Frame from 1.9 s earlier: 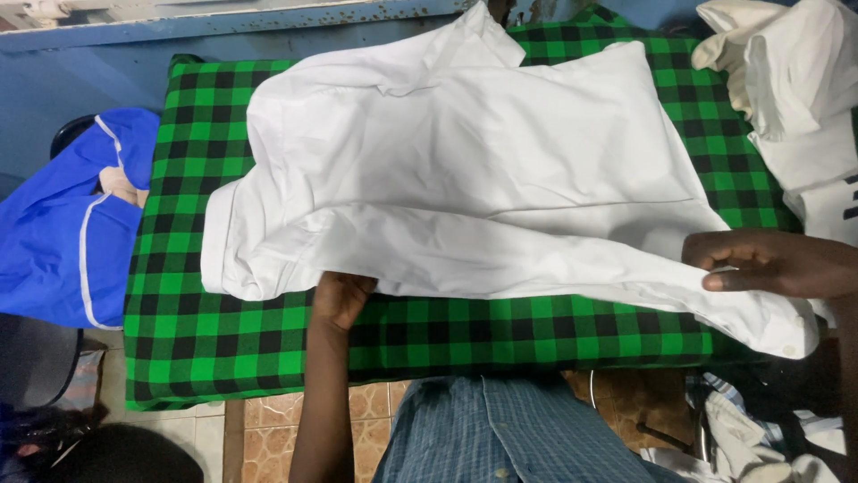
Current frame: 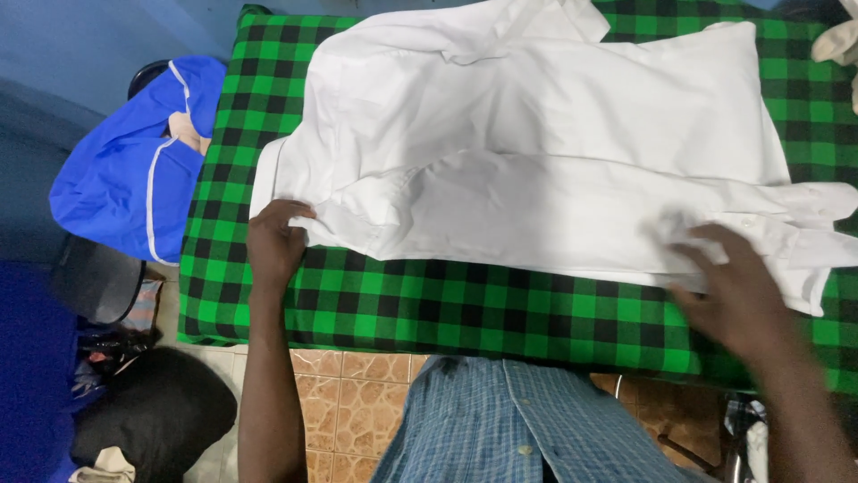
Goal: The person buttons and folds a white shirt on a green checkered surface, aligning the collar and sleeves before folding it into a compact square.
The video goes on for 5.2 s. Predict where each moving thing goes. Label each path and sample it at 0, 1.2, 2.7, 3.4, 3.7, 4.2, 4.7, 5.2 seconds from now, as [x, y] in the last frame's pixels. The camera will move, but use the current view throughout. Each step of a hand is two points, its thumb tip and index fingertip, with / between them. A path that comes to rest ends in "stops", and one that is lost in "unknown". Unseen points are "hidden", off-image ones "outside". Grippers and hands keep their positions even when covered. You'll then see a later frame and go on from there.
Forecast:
white long-sleeved shirt: [523, 154] [524, 154] [521, 158] [521, 157] [522, 157] [519, 164] [532, 157] [525, 201]
left hand: [296, 235]/[316, 217] [380, 251]/[379, 252] [305, 228]/[300, 209] [316, 228]/[311, 206] [305, 236]/[318, 219] [322, 249]/[346, 231] [385, 244]/[428, 222] [354, 290]/[386, 262]
right hand: [692, 282]/[692, 249] [770, 326]/[774, 321] [418, 248]/[397, 216] [691, 295]/[671, 265] [761, 287]/[739, 270] [797, 331]/[788, 295] [709, 317]/[702, 316] [807, 331]/[795, 313]

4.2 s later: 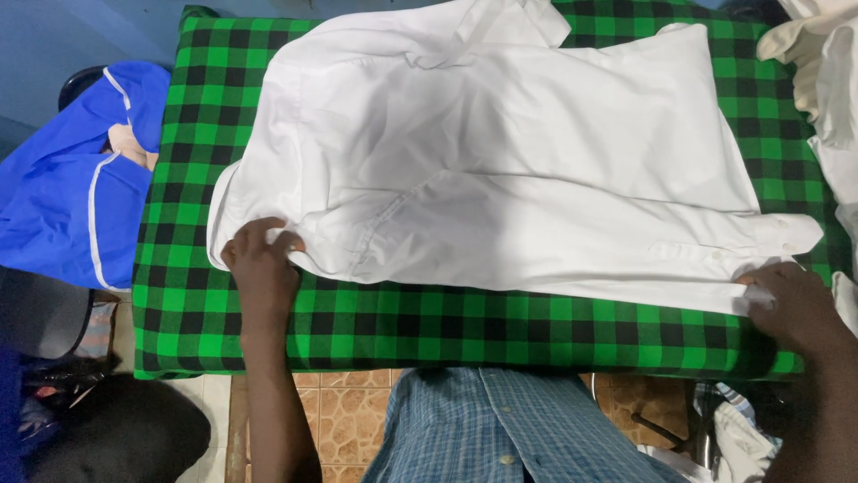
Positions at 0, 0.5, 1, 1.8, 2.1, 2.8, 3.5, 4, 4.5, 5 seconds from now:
white long-sleeved shirt: [483, 168] [495, 162] [491, 206] [495, 226] [478, 227] [525, 195] [541, 209] [519, 232] [498, 237] [516, 228]
left hand: [283, 269]/[307, 249] [351, 260]/[394, 235] [321, 311]/[352, 279] [350, 115]/[294, 84] [326, 64]/[326, 72] [385, 26]/[357, 30] [323, 142]/[337, 122] [335, 188]/[331, 173] [367, 163]/[362, 128] [330, 197]/[349, 174]
right hand: [749, 314]/[739, 280] [671, 309]/[665, 310] [759, 315]/[747, 299] [688, 105]/[715, 79] [781, 71]/[786, 66] [712, 69]/[746, 78] [796, 209]/[794, 212] [779, 240]/[766, 225] [502, 6]/[503, 8] [739, 356]/[767, 257]

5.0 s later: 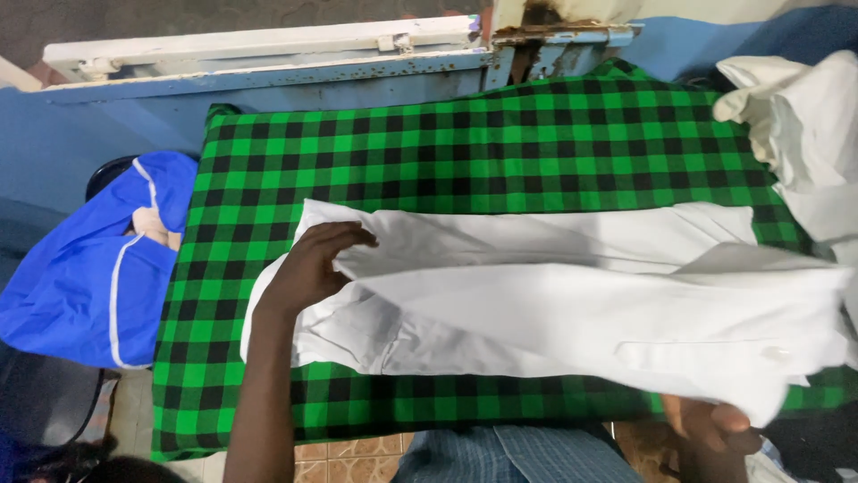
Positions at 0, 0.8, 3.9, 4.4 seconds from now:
white long-sleeved shirt: [523, 288] [528, 292] [495, 272] [494, 267]
left hand: [349, 269]/[366, 247] [342, 233]/[339, 229] [311, 207]/[313, 199] [312, 203]/[313, 198]
right hand: [744, 398]/[753, 302] [708, 319]/[679, 265] unknown

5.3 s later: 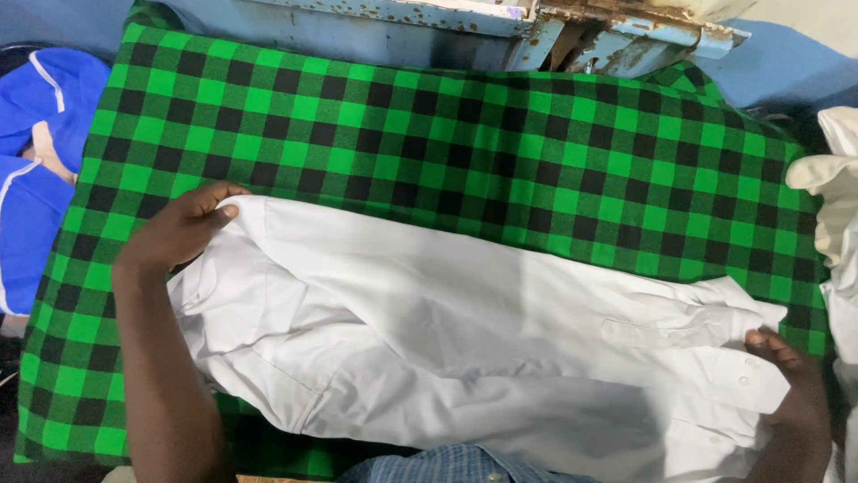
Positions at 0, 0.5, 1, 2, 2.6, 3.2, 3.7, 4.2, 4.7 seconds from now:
white long-sleeved shirt: [469, 335] [458, 329] [458, 333] [449, 331] [456, 330] [461, 333] [466, 334] stops
left hand: [233, 204]/[252, 203] [236, 201]/[253, 200] [238, 199]/[255, 199] [238, 200]/[257, 195] [236, 199]/[258, 197] [239, 201]/[258, 198] [240, 200]/[259, 200] [247, 186]/[242, 212] [252, 185]/[251, 200]
right hand: [753, 341]/[751, 334] [751, 334]/[745, 332] [751, 334]/[744, 339] [750, 332]/[741, 343] [760, 336]/[753, 342] [758, 334]/[751, 341] [764, 339]/[764, 332] [762, 333]/[751, 336] [776, 379]/[784, 329]

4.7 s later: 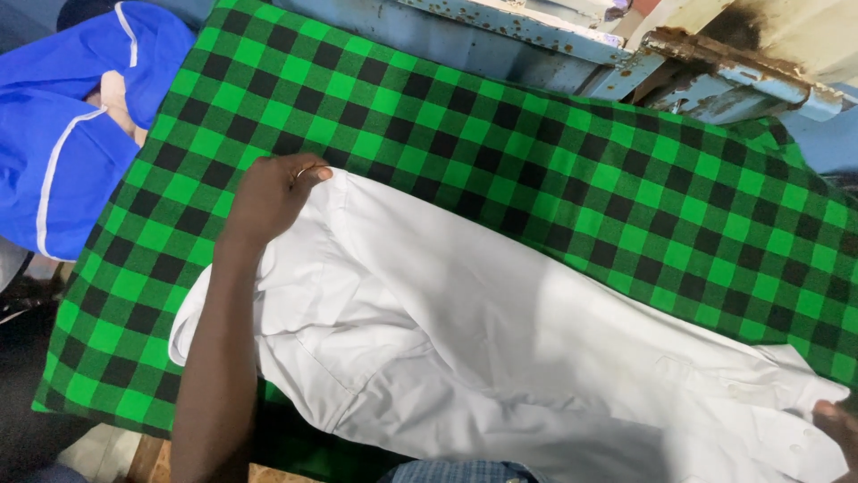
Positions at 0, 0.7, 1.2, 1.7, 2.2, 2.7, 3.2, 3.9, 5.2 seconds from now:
white long-sleeved shirt: [509, 356] [496, 366] [499, 362] [488, 351] [449, 355] [459, 356] [464, 357] stops
left hand: [330, 169]/[323, 184] [328, 214]/[327, 215] [326, 225]/[318, 199] [187, 270]/[144, 224] [252, 362]/[176, 336] [218, 363]/[199, 330] [271, 410]/[280, 365] [256, 402]/[267, 406] [261, 387]/[274, 393]
right hand: [818, 459]/[833, 408] [825, 444]/[816, 442] [816, 432]/[803, 439] [691, 308]/[698, 282] [286, 200]/[286, 190] [325, 163]/[327, 155] [322, 166]/[326, 159] [323, 157]/[327, 156] [315, 155]/[317, 156]

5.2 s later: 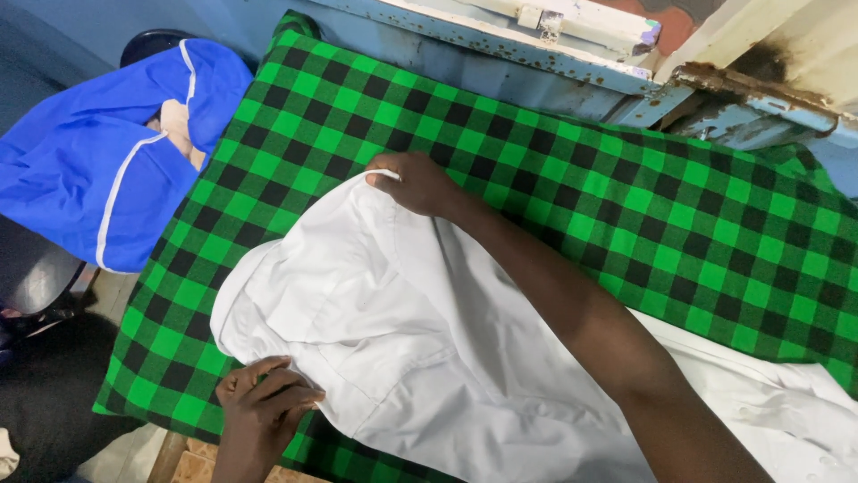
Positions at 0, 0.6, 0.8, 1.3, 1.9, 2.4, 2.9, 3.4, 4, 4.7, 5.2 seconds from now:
white long-sleeved shirt: [509, 369] [514, 368] [514, 369] [515, 361] [514, 360] [483, 368] [487, 366] [501, 355] [498, 352] stops
left hand: [310, 395]/[323, 401] [310, 391]/[319, 396] [311, 391]/[318, 397] [310, 390]/[321, 394] [311, 392]/[323, 391] [273, 339]/[235, 312] [322, 197]/[305, 166] [347, 184]/[375, 185] [351, 190]/[376, 189] [344, 190]/[366, 193] [327, 189]/[343, 193]
right hand: [367, 176]/[366, 177] [367, 176]/[367, 178] [368, 174]/[368, 178] [367, 175]/[369, 180] [366, 176]/[365, 179] [330, 278]/[306, 221] [408, 312]/[396, 266] [419, 312]/[402, 300] [415, 311]/[402, 301] [423, 310]/[410, 301] [441, 302]/[434, 292]

